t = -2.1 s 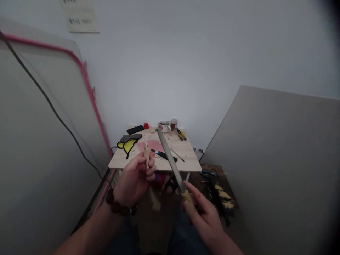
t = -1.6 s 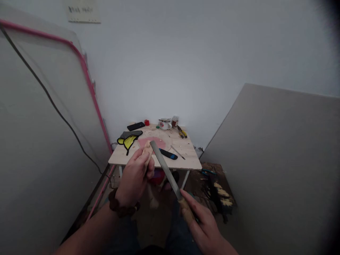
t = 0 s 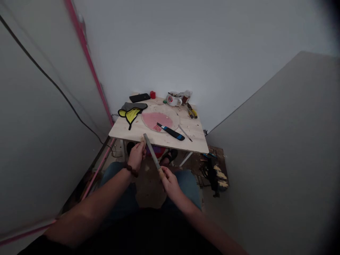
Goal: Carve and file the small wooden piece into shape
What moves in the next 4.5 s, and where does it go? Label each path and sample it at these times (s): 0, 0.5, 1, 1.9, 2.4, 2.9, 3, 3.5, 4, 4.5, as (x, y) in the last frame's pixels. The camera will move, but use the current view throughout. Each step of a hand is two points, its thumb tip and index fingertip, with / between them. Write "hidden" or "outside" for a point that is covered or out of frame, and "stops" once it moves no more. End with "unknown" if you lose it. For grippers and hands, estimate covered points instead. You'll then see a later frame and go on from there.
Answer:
metal file with wooden handle: (154, 157) (149, 148) (149, 145) (151, 147) (154, 151) (158, 152) (154, 149) (156, 154) (169, 142) (174, 153)
small carved wooden piece: (143, 142) (143, 143) (143, 143) (143, 144) (142, 142) (143, 142) (143, 142) (142, 144) (147, 137) (152, 137)
right hand: (159, 173)/(157, 170) (156, 163)/(152, 160) (156, 161)/(153, 158) (159, 161)/(156, 160) (162, 164)/(159, 168) (166, 165)/(164, 170) (162, 160)/(159, 162) (165, 167)/(162, 167) (170, 163)/(169, 164) (180, 187)/(176, 182)

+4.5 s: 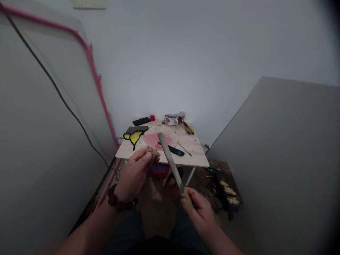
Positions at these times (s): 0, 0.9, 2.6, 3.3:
metal file with wooden handle: (173, 167) (172, 173) (161, 172) (174, 177)
small carved wooden piece: (151, 152) (156, 156) hidden (153, 163)
left hand: (153, 153)/(153, 155) (156, 150)/(157, 165) unknown
right hand: (181, 199)/(177, 196) (185, 202)/(177, 189) (174, 203)/(168, 194) (197, 208)/(187, 192)

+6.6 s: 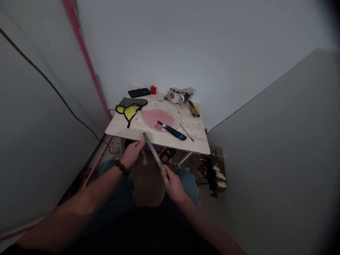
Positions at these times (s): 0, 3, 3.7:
metal file with wooden handle: (156, 155) (159, 152) (152, 147)
right hand: (162, 171)/(159, 165) (170, 168)/(167, 163) (163, 160)/(161, 156)

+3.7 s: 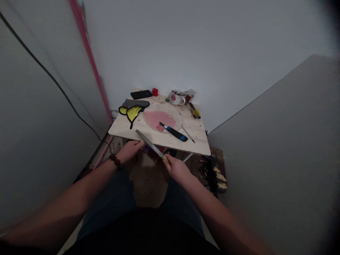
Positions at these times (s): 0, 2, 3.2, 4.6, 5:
metal file with wooden handle: (154, 147) (144, 139) (151, 143) (269, 112) (238, 110)
small carved wooden piece: (142, 143) (142, 143) (144, 142) (177, 161) (179, 162)
left hand: (147, 142)/(142, 151) (146, 142)/(142, 150) (147, 142)/(142, 150) (175, 166)/(171, 170) (180, 171)/(174, 170)
right hand: (164, 160)/(162, 157) (157, 153)/(157, 152) (158, 159)/(156, 157) (191, 170)/(189, 166) (186, 168)/(186, 162)

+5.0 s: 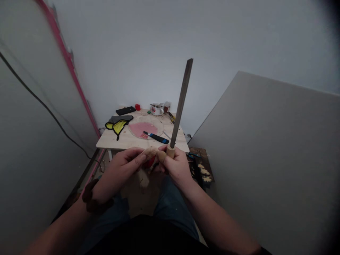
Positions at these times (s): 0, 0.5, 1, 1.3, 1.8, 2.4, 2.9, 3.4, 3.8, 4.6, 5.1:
metal file with wooden handle: (180, 111) (187, 114) (155, 141) (149, 159) (150, 159) (138, 149) (140, 151) (142, 153) (142, 153) (147, 154) (148, 155)
small carved wooden piece: (150, 152) (144, 151) (130, 151) (127, 153) (128, 152) stops
left hand: (149, 156)/(149, 160) (141, 153)/(142, 153) (134, 150)/(134, 150) (131, 151)/(131, 151) (134, 149)/(136, 151) stops
right hand: (155, 155)/(158, 153) (157, 156)/(159, 154) (158, 161)/(158, 159) (160, 175)/(157, 170) (162, 175)/(157, 166) (149, 163)/(145, 155) (151, 163)/(146, 156) (156, 166)/(150, 158) (156, 166)/(150, 159) (160, 167)/(155, 160) (161, 167)/(155, 160)

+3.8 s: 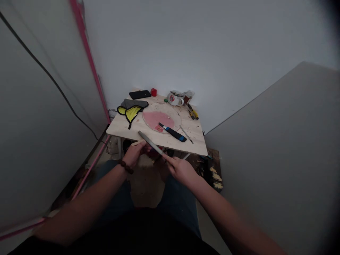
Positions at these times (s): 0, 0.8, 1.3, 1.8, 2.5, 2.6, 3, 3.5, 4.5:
metal file with wooden handle: (155, 147) (160, 149) (161, 151) (147, 140) (197, 115) (198, 116) (224, 115) (190, 129) (160, 154)
small carved wooden piece: (139, 143) (140, 142) (139, 142) (145, 148) (162, 165) (163, 160) (171, 154) (162, 147) (156, 145)
right hand: (169, 165)/(162, 155) (173, 167)/(167, 157) (175, 167)/(168, 158) (159, 155)/(156, 146) (179, 165)/(179, 160) (178, 169)/(180, 164) (178, 174)/(180, 170) (173, 177)/(172, 167) (176, 190)/(170, 173)

